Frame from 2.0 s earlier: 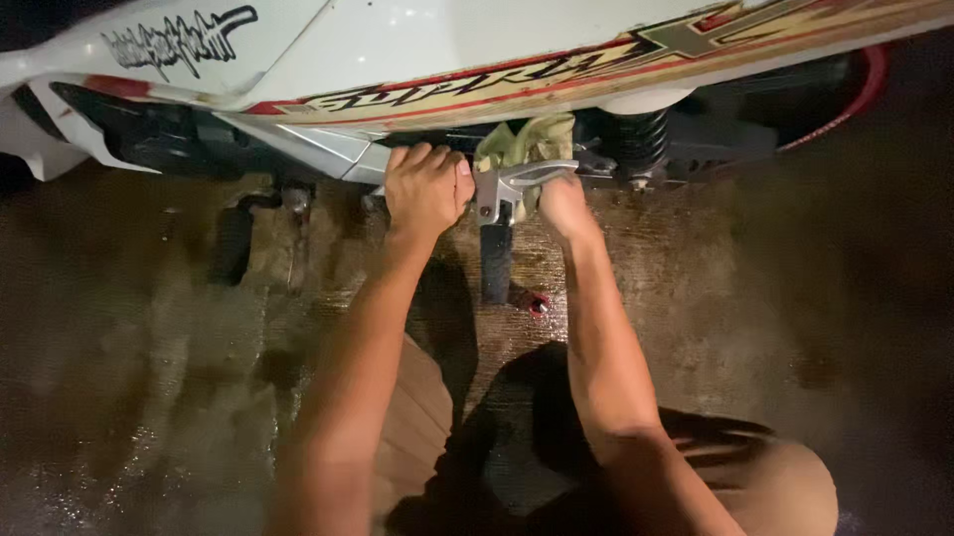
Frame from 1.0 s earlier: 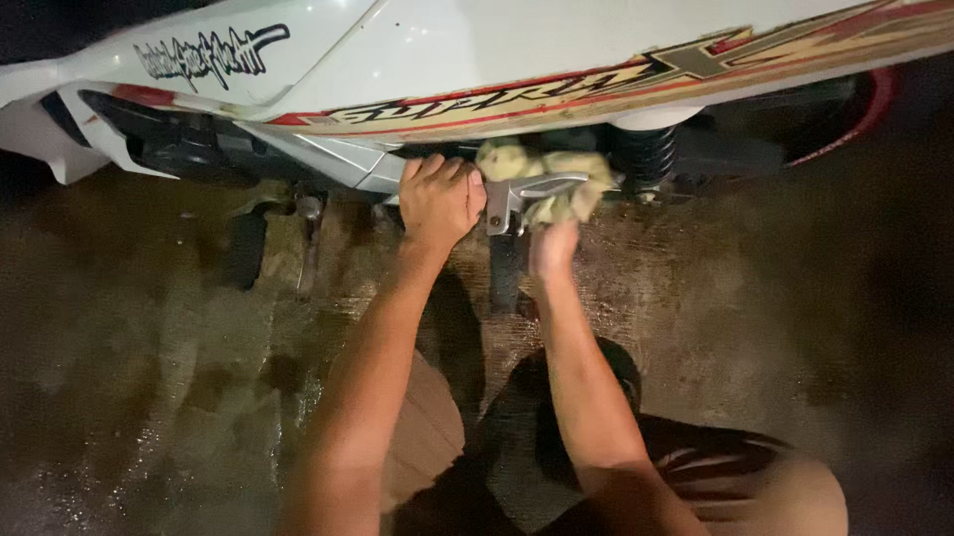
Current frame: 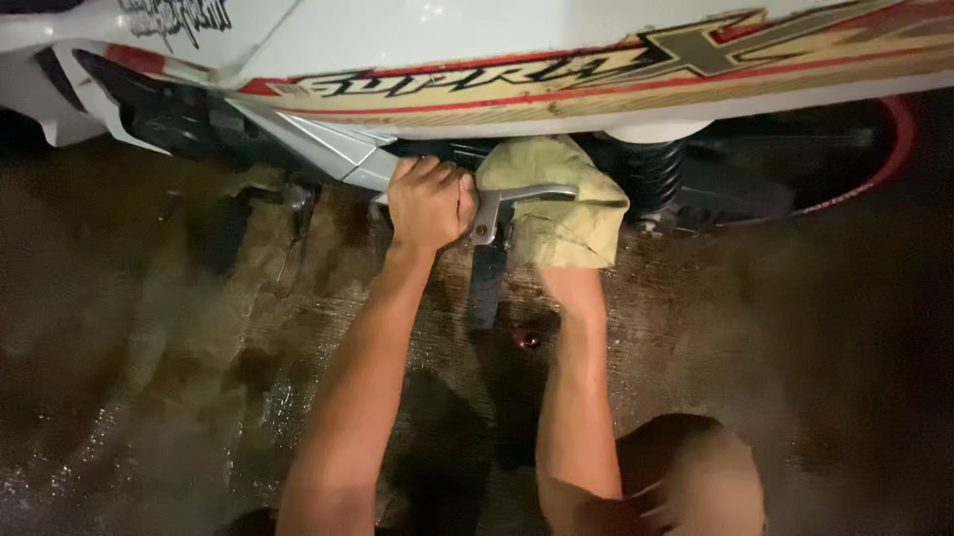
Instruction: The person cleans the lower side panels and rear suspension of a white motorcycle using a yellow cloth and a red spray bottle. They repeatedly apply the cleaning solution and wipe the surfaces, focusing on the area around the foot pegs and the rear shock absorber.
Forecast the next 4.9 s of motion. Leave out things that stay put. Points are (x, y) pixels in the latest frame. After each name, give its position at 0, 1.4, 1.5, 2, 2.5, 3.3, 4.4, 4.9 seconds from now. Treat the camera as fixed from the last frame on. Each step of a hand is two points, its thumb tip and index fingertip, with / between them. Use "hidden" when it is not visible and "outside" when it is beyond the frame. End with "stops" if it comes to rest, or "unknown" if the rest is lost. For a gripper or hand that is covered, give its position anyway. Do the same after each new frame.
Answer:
yellow cloth: (563, 208) (572, 261) (541, 267) (424, 235) (452, 233) (365, 233) (375, 226) (444, 192)
left hand: (467, 173)/(458, 180) (454, 269)/(465, 248) (454, 254)/(484, 240) (397, 228)/(415, 213) (449, 230)/(481, 203) (338, 228)/(368, 215) (378, 237)/(398, 227) (487, 233)/(473, 193)
right hand: (545, 225)/(547, 210) (500, 267)/(498, 252) (470, 269)/(469, 257) (548, 224)/(553, 195) (543, 193)/(530, 178) (533, 195)/(527, 189) (525, 215)/(546, 169) (455, 310)/(544, 185)

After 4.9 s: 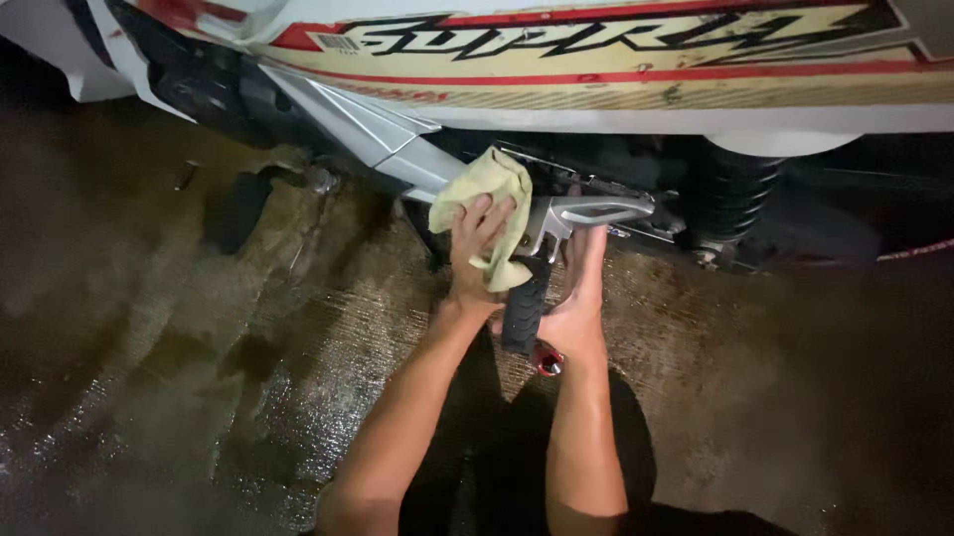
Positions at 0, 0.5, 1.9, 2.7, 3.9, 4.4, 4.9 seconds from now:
yellow cloth: (489, 201) (480, 206) (526, 278) (506, 356) (429, 322) (482, 331) (452, 296)
red spray bottle: (547, 360) (547, 360) (547, 360) (547, 360) (547, 360) (545, 343) (642, 389)
left hand: (530, 249)/(519, 206) (524, 230)/(513, 202) (518, 324)/(529, 333) (537, 386)/(523, 377) (422, 324)/(446, 315) (456, 316)/(462, 306) (414, 290)/(433, 264)
right hand: (492, 327)/(601, 205) (503, 317)/(589, 206) (558, 278)/(576, 201) (560, 289)/(570, 210) (525, 399)/(503, 345) (528, 363)/(525, 329) (593, 340)/(598, 288)

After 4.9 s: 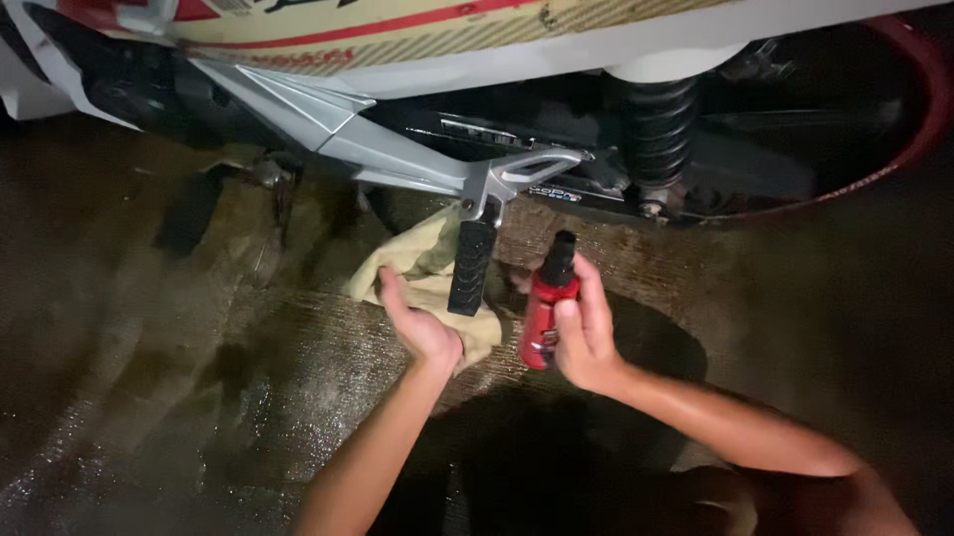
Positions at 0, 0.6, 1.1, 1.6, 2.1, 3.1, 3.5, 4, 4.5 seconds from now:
yellow cloth: (425, 280) (394, 263) (421, 269) (430, 269) (497, 312) (481, 305) (488, 348) (491, 426) (422, 291)
red spray bottle: (547, 305) (547, 297) (568, 290) (587, 275) (604, 273) (607, 277) (597, 294) (574, 302) (565, 299)
left hand: (383, 277)/(403, 251) (353, 277)/(372, 242) (384, 274)/(418, 244) (395, 265)/(437, 237) (493, 318)/(502, 286) (493, 316)/(492, 300) (525, 356)/(491, 358) (505, 470)/(488, 460) (385, 287)/(462, 264)
right hand: (561, 303)/(563, 252) (516, 326)/(548, 235) (520, 320)/(538, 261) (534, 300)/(563, 244) (553, 288)/(604, 226) (563, 275)/(607, 211) (541, 305)/(579, 241) (537, 298)/(567, 231) (535, 290)/(574, 226)

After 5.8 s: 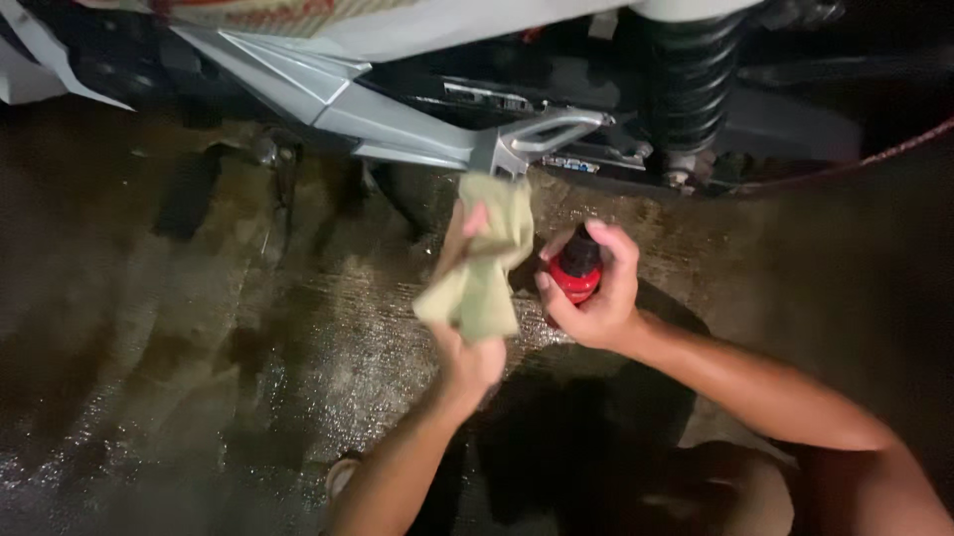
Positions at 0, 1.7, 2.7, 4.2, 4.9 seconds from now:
yellow cloth: (483, 265) (351, 180) (425, 176) (624, 308) (616, 257)
red spray bottle: (575, 270) (543, 296) (667, 177) (760, 220) (731, 226)
left hand: (441, 299)/(489, 225) (390, 200)/(399, 171) (440, 194)/(414, 145) (590, 328)/(599, 272) (593, 274)/(595, 224)
right hand: (543, 271)/(592, 226) (514, 302)/(551, 265) (578, 207)/(735, 152) (728, 196)/(826, 182) (709, 209)/(777, 187)

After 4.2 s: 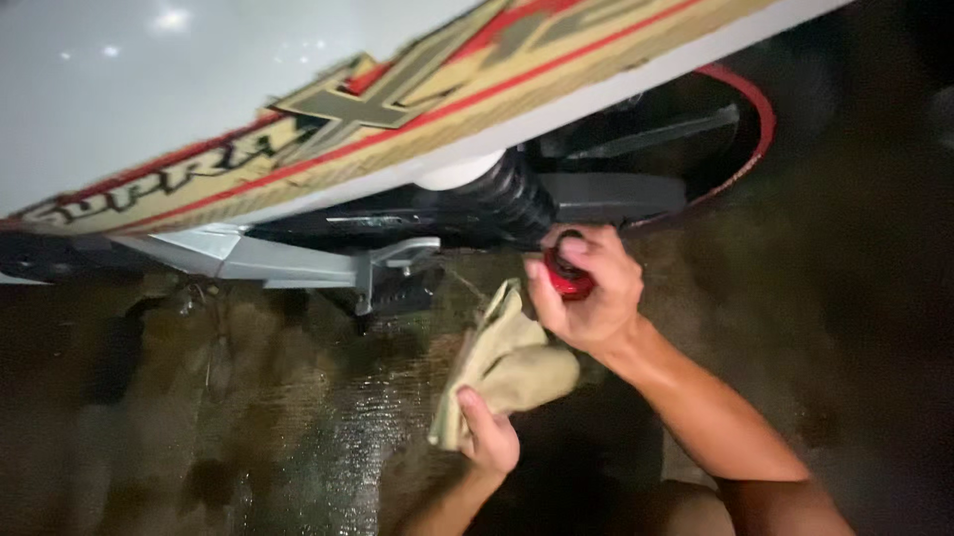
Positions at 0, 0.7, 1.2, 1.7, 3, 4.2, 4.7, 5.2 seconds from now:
yellow cloth: (499, 365) (487, 318) (475, 309) (488, 322) (561, 256) (529, 189) (530, 204) (502, 209)
red spray bottle: (568, 268) (596, 263) (603, 264) (549, 341) hidden (517, 377) stops
left hand: (469, 392)/(473, 337) (466, 340)/(464, 293) (449, 333)/(454, 293) (458, 298)/(453, 289) (515, 309)/(474, 257) (543, 243)/(511, 184) (521, 241)/(511, 195) (511, 248)/(524, 204)
right hand: (534, 257)/(573, 241) (548, 259)/(575, 238) (557, 261)/(574, 236) (519, 350)/(546, 302) (582, 250)/(573, 256) (483, 211)/(532, 148) (526, 186)/(535, 154) (505, 203)/(507, 187)

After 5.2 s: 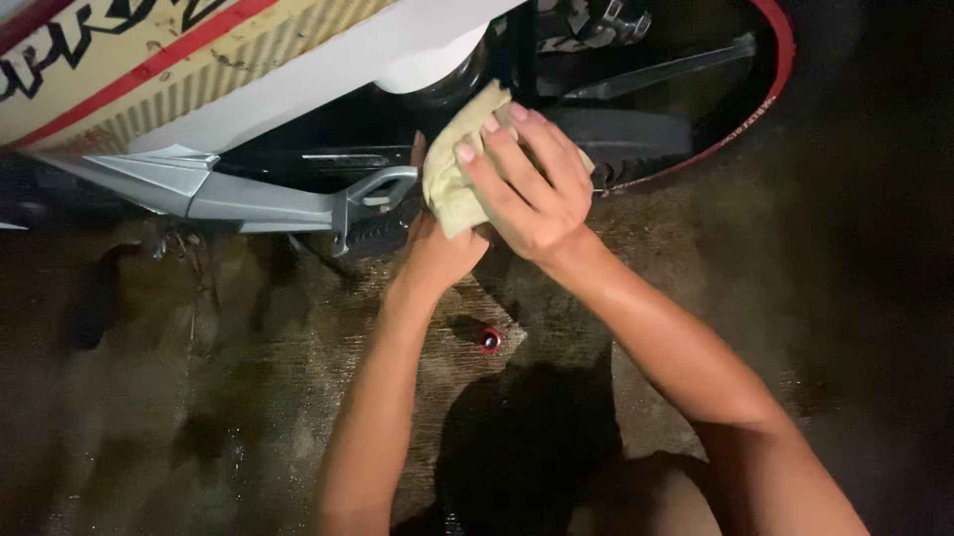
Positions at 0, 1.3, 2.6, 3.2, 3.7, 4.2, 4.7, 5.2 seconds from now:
yellow cloth: (470, 161) (545, 194) (552, 180) (581, 171) (489, 175) (504, 134) (478, 142) (490, 129)
left hand: (489, 210)/(503, 161) (430, 198)/(401, 187) (429, 210)/(396, 173) (428, 207)/(396, 172) (428, 209)/(398, 171) (455, 203)/(398, 177) (446, 208)/(397, 184) (436, 212)/(399, 181)
right hand: (474, 155)/(475, 136) (505, 39)/(490, 25) (529, 60)/(503, 62) (516, 52)/(489, 31) (484, 165)/(496, 133) (491, 145)/(508, 74) (458, 163)/(475, 83) (463, 142)/(511, 38)

